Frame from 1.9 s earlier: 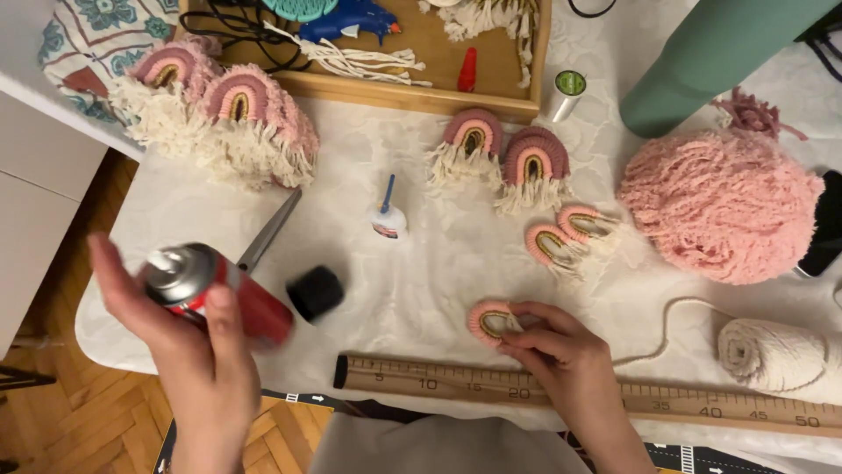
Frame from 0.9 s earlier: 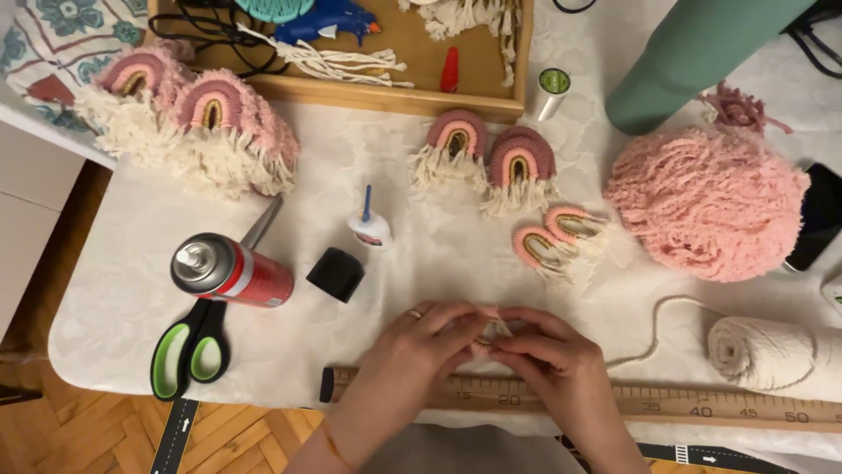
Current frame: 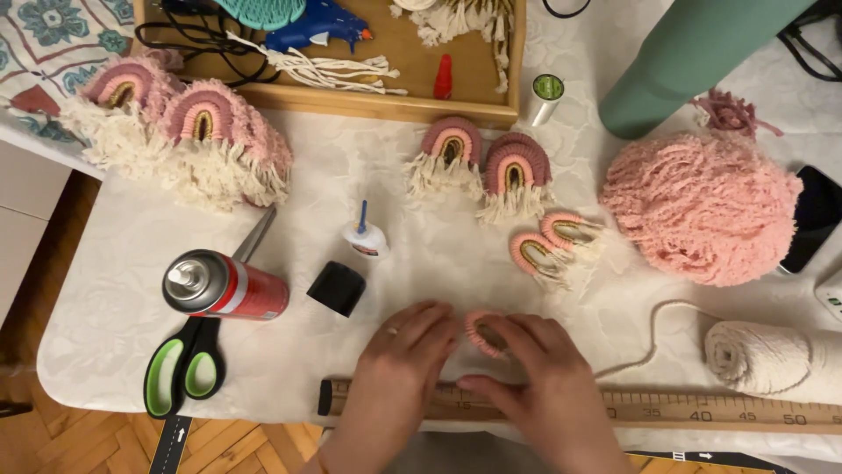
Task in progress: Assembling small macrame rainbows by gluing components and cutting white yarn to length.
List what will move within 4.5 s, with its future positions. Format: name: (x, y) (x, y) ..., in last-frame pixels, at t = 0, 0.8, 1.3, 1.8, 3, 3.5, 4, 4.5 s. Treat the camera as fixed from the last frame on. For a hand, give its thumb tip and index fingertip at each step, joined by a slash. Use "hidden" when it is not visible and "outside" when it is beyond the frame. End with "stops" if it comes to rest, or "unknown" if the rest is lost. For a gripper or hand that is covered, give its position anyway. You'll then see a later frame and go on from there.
small pink and gold macrame rainbow: (487, 334) (531, 324) (560, 318) (546, 367) (513, 323) (508, 314) (512, 337) (513, 332)
left hand: (450, 349)/(454, 323) (449, 374)/(457, 323) (447, 378)/(455, 327) (468, 369)/(473, 328) (501, 333)/(503, 327) (512, 358)/(500, 312) (491, 341)/(490, 294) (487, 337)/(489, 321)
right hand: (467, 381)/(481, 319) (488, 331)/(496, 301) (568, 324)/(614, 279) (575, 363)/(570, 308) (534, 341)/(532, 323) (511, 348)/(524, 330) (539, 343)/(540, 310) (534, 343)/(540, 313)

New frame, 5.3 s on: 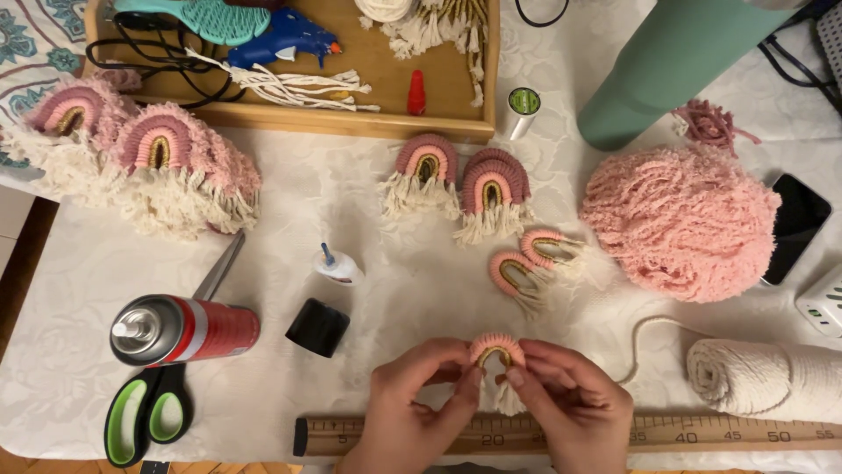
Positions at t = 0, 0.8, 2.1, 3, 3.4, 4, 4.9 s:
red spray can: (185, 330) (185, 330) (185, 330) (244, 175) (236, 183) (217, 115) (244, 156)
black spray can cap: (318, 327) (318, 327) (318, 327) (318, 327) (318, 327) (174, 76) (215, 118)
small glue bottle with blue nozzle: (338, 266) (338, 266) (338, 266) (335, 136) (338, 139) (300, 157) hidden
small pink and gold macrame rainbow: (496, 361) (573, 276) (566, 232) stops
left hand: (477, 375)/(475, 354) (478, 367)/(469, 341) outside/(446, 330) (292, 197)/(215, 147) (294, 229)/(179, 175) (228, 116)/(153, 52) (253, 169)/(106, 97)
right hand: (519, 374)/(526, 341) (602, 285)/(605, 258) (526, 364)/(526, 322) (318, 157)/(337, 144) (328, 165)/(334, 125) (303, 181)/(307, 135) (292, 201)/(214, 89)

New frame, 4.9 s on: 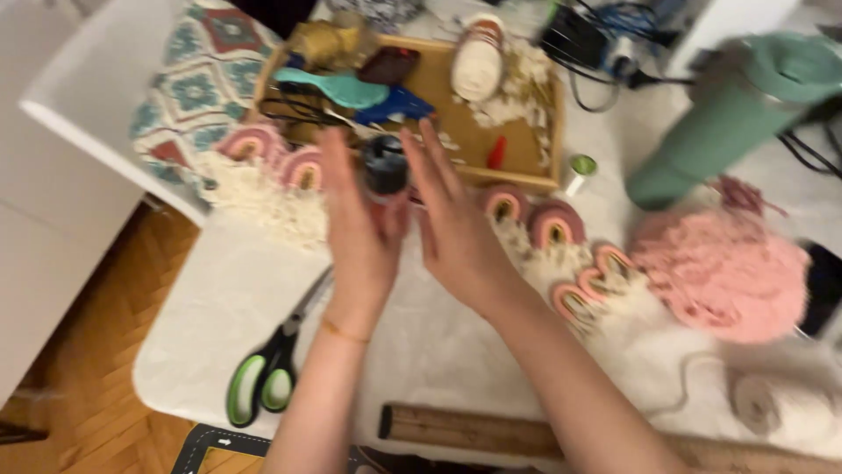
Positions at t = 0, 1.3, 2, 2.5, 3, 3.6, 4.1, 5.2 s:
cut length of white yarn: hidden (578, 391) (465, 411) (470, 411) (470, 411) (479, 409) (480, 411) (495, 413)
left hand: (397, 193)/(335, 135) (556, 391)/(565, 384) (388, 408)/(383, 398) (384, 408)/(383, 402) (382, 406)/(383, 398) stops
right hand: (427, 216)/(408, 136) (599, 407)/(598, 389) (546, 417)/(545, 402) (562, 425)/(559, 407) (570, 429)/(569, 413) (588, 428)/(584, 411) (586, 426)/(586, 412) (618, 436)/(614, 416)

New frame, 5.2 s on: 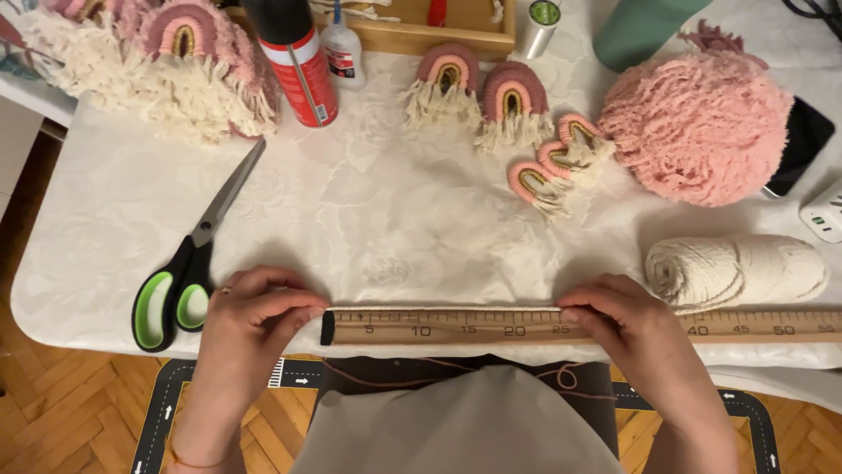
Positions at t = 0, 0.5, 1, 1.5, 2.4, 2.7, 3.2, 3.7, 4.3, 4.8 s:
left hand: (316, 311)/(320, 300) (316, 312)/(321, 300) (311, 317)/(321, 302) (312, 315)/(322, 300) (312, 315)/(323, 301) (311, 317)/(324, 302) (312, 317)/(323, 302) (309, 318)/(318, 305) (188, 303)/(151, 297) (181, 307)/(149, 292)
right hand: (571, 317)/(568, 299) (571, 315)/(572, 300) (569, 317)/(570, 299) (575, 314)/(574, 300) (560, 314)/(554, 301) stops

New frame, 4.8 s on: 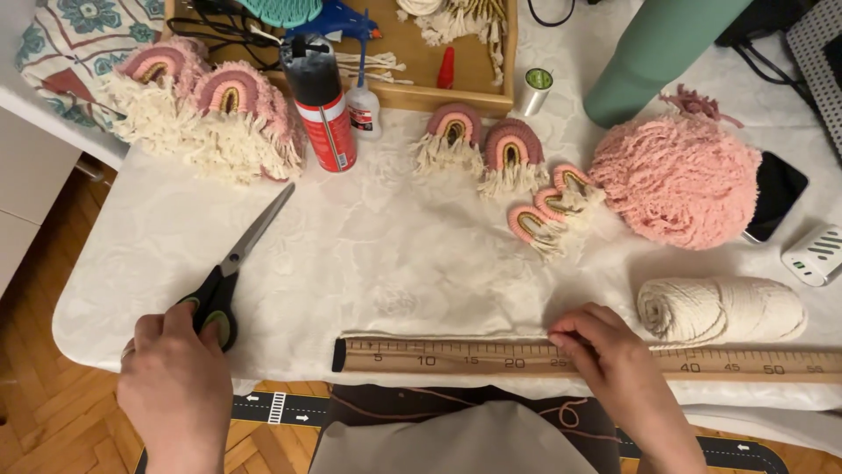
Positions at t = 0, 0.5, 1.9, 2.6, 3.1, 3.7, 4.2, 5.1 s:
green and black scissors: (225, 274) (366, 360) (564, 373) (297, 260) stops
cut length of white yarn: (445, 334) (469, 329) (494, 333) (472, 326) stops
cut length of white yarn: hidden hidden hidden (613, 338) (408, 349) (426, 336) (441, 339) (445, 338)
left hand: (210, 330)/(184, 314) (344, 390)/(345, 369) (573, 457)/(553, 426) (311, 321)/(318, 292) (379, 349)/(392, 332) (332, 332)/(329, 323) (331, 337)/(333, 332) (342, 338)/(340, 330)
right hand: (557, 341)/(560, 330) (571, 325)/(571, 314) (613, 339)/(637, 336) (509, 353)/(523, 345) (436, 350)/(443, 337) (549, 339)/(548, 325) (558, 347)/(552, 329) (561, 346)/(557, 330)

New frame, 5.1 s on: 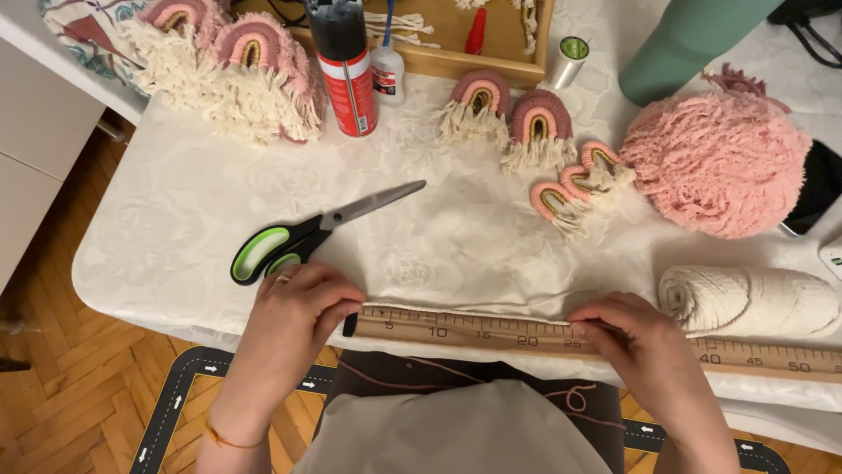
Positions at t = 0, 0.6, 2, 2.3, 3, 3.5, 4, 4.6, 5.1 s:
green and black scissors: (320, 225) (320, 225) hidden (550, 359) (353, 238) (320, 229) stops
cut length of white yarn: (466, 313) (463, 313) (477, 295) (467, 301) (432, 309) stops
roll of white yarn: (746, 302) (746, 302) (746, 302) (746, 302) (746, 302) (746, 302) (762, 290) (763, 290) (757, 296)
right hand: (581, 332)/(578, 315) (578, 331)/(578, 316) (608, 281)/(613, 271) (600, 304)/(607, 297) (585, 322)/(585, 307) (570, 310)/(574, 296) (655, 303)/(657, 287) (633, 290)/(645, 277) (597, 287)/(582, 262)

